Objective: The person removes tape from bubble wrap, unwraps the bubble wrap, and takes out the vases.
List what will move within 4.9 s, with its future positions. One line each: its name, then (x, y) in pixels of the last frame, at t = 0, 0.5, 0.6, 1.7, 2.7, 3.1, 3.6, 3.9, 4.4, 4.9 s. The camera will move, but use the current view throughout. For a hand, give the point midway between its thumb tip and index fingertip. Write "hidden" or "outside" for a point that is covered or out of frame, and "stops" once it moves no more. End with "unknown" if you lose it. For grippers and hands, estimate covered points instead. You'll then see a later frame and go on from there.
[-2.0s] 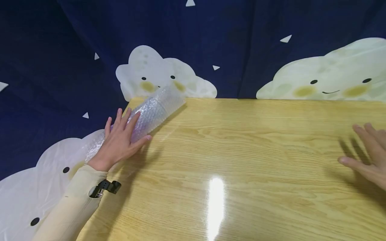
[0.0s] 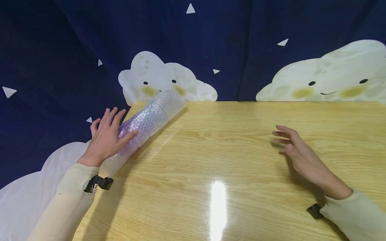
right hand: (281, 134) (265, 130) (262, 129) (234, 125) (207, 127) (201, 126) (196, 125) (190, 125) (182, 126) (176, 128)

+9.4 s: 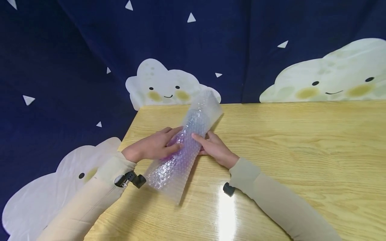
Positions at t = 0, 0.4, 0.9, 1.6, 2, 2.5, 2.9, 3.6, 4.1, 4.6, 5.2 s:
bubble-wrapped purple and blue vase: (186, 143) (196, 144) (206, 146) (220, 149) (229, 150) (237, 153) (243, 154) (249, 157) (253, 160) stops
left hand: (184, 136) (195, 137) (207, 139) (221, 142) (229, 143) (237, 145) (241, 146) (246, 151) (249, 153) stops
right hand: (195, 133) (203, 132) (215, 133) (231, 134) (239, 134) (246, 135) (252, 136) (257, 138) (260, 140) stops

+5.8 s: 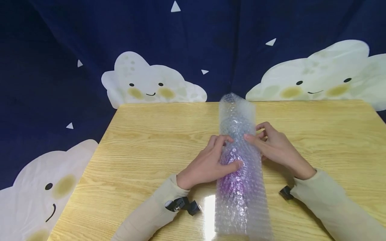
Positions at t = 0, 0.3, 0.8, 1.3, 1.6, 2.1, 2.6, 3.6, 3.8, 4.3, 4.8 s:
left hand: (239, 153) (238, 152) (238, 152) (239, 152) (238, 152) (235, 146) (227, 136) (232, 125) (234, 124) (235, 126) (235, 129)
right hand: (251, 132) (253, 127) (251, 121) (247, 122) stops

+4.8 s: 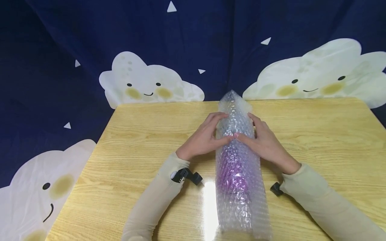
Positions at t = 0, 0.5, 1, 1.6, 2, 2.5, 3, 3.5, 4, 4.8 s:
right hand: (245, 122) (245, 122) (246, 122) (247, 119) (244, 119) (243, 117) (237, 122) (234, 124) (235, 125) (236, 126)

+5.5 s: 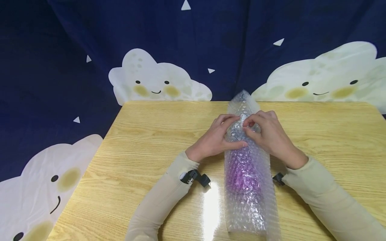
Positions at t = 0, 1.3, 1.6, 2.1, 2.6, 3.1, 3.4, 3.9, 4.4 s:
right hand: (246, 129) (247, 128) (247, 128) (247, 127) (248, 126) (250, 126) (250, 129) (249, 132) (247, 141)

